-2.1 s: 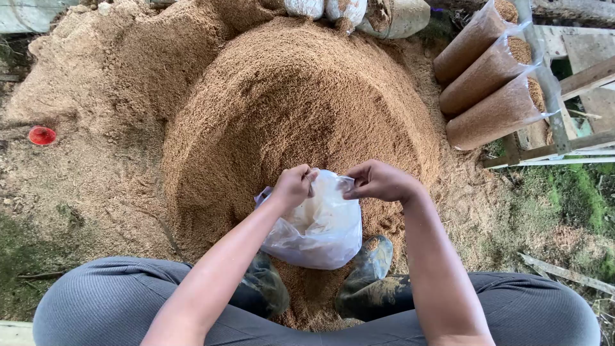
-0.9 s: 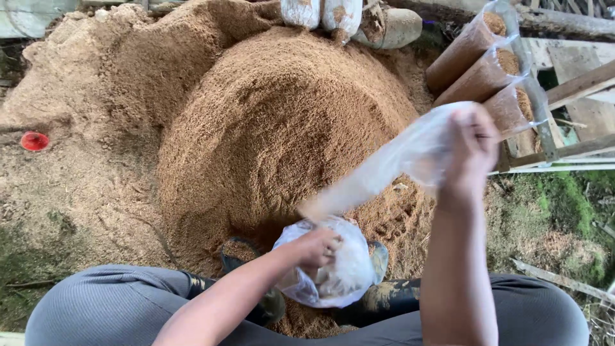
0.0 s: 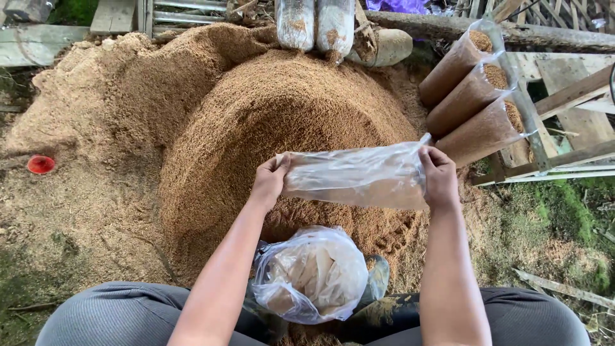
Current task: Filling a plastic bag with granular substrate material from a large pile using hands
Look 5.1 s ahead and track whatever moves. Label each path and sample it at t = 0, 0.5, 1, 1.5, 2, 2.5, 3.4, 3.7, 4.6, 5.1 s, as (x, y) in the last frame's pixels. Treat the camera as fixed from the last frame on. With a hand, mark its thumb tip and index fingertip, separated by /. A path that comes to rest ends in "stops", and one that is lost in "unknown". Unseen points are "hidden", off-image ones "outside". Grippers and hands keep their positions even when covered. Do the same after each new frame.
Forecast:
narrow clear plastic bag: (356, 177) (337, 155) (333, 156) (335, 153) (374, 206) (340, 209) (301, 189) (296, 187) (290, 181) (295, 172)
left hand: (289, 157)/(294, 163) (270, 148)/(279, 164) (256, 140)/(267, 154) (258, 141)/(269, 158) (382, 225)/(380, 173) (312, 240)/(317, 241) (309, 179)/(299, 169) (281, 162)/(277, 150) (274, 146)/(274, 142) (278, 137)/(277, 147)
right hand: (415, 150)/(410, 151) (396, 157)/(390, 153) (390, 168)/(387, 172) (400, 167)/(395, 169) (377, 171)/(361, 192) (343, 182)/(332, 183) (321, 163)/(310, 149) (317, 160)/(303, 155) (309, 173)/(308, 171) (326, 176)/(331, 159)

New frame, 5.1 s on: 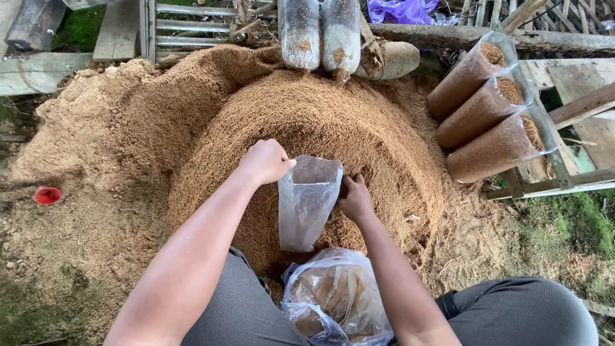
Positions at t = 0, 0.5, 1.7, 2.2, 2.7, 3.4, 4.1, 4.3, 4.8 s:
narrow clear plastic bag: (307, 202) (308, 205) (295, 220) (304, 207) (305, 208) (305, 215) (306, 203) stops
left hand: (289, 167)/(288, 177) (293, 167)/(293, 171) (277, 167)/(273, 163) (282, 171)/(278, 169) (287, 172)/(284, 175) (291, 168)/(286, 169) stops
right hand: (337, 198)/(341, 179) (352, 164)/(351, 147) (285, 212)/(281, 211) (351, 188)/(361, 174) (350, 185)/(355, 172) (308, 189)/(297, 183) (341, 220)/(359, 201) (326, 210)/(345, 195) (334, 196)/(346, 169)

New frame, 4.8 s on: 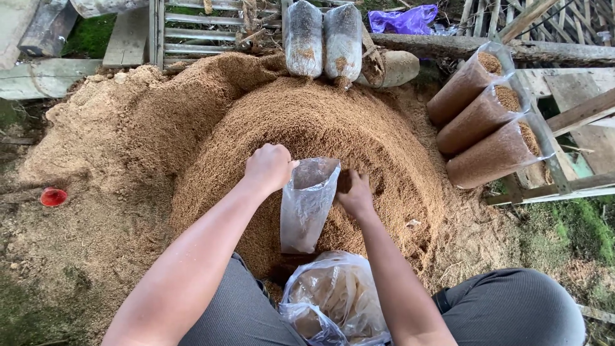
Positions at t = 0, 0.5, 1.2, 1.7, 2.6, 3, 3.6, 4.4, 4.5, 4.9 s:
narrow clear plastic bag: (307, 205) (308, 207) (308, 215) (307, 206) (311, 206) (309, 215) (307, 205) (309, 207) (309, 209) (307, 217)
right hand: (337, 200)/(348, 174) (348, 186)/(349, 171) (313, 192)/(304, 185) (360, 158)/(356, 153) (333, 158)/(336, 139) (316, 191)/(308, 180) (344, 167)/(330, 157) (327, 158)/(328, 140) (313, 173)/(307, 152) (302, 196)/(288, 190)

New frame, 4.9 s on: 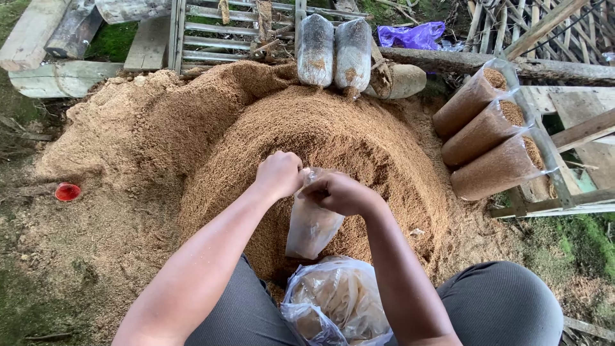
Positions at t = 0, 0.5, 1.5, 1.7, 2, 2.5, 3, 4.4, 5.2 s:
narrow clear plastic bag: (313, 219) (313, 209) (314, 213) (313, 220) (309, 218) (309, 211) (311, 211) (321, 219) (328, 207)
left hand: (304, 173)/(301, 177) (297, 173)/(294, 176) (302, 176)/(297, 179) (302, 176)/(296, 178) (294, 178)/(291, 179) (295, 178)/(290, 182) (297, 176)/(291, 184) (298, 182)/(294, 179) (304, 175)/(309, 177)
right hand: (309, 198)/(297, 191) (348, 168)/(341, 160) (331, 181)/(328, 162) (313, 195)/(305, 186) (308, 182)/(304, 185) (329, 212)/(322, 196) (341, 196)/(341, 184) (324, 206)/(319, 205) (341, 220)/(350, 210)

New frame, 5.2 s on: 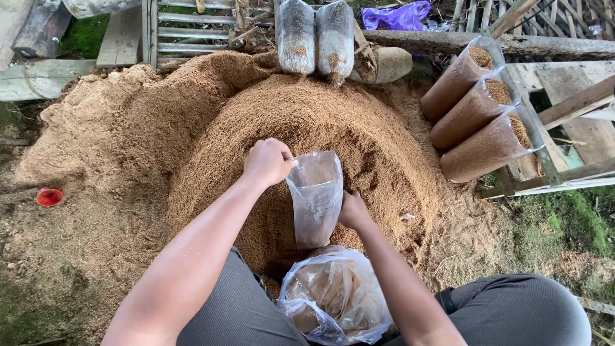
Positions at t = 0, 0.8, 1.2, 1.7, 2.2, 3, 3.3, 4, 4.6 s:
narrow clear plastic bag: (315, 199) (317, 205) (317, 210) (326, 199) (320, 197) (323, 205) (328, 198) stops
left hand: (289, 167)/(294, 169) (295, 175)/(297, 172) (295, 176)/(299, 180) (280, 149)/(274, 151) (274, 174)/(270, 167) (321, 175)/(334, 169) (326, 136)/(325, 135) (288, 180)/(293, 162) (289, 131)/(286, 122)
right hand: (331, 210)/(340, 199) (321, 175)/(314, 157) (318, 172)/(322, 149) (352, 163)/(356, 171) (342, 157)/(344, 167) (343, 160)/(346, 169) (351, 158)/(354, 167) (357, 157)/(365, 174) (353, 159)/(360, 173)

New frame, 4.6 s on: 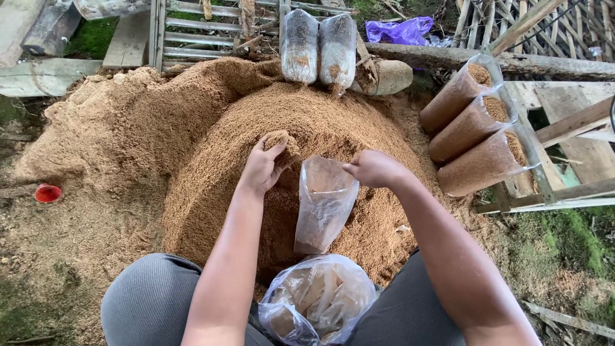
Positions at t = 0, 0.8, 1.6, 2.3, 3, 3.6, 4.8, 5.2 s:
left hand: (287, 140)/(284, 131) (338, 161)/(340, 165) (277, 192)/(274, 185) (326, 178)/(341, 153) (302, 182)/(295, 170) (299, 183)/(292, 176) (301, 162)/(302, 152) (297, 200)/(294, 181)

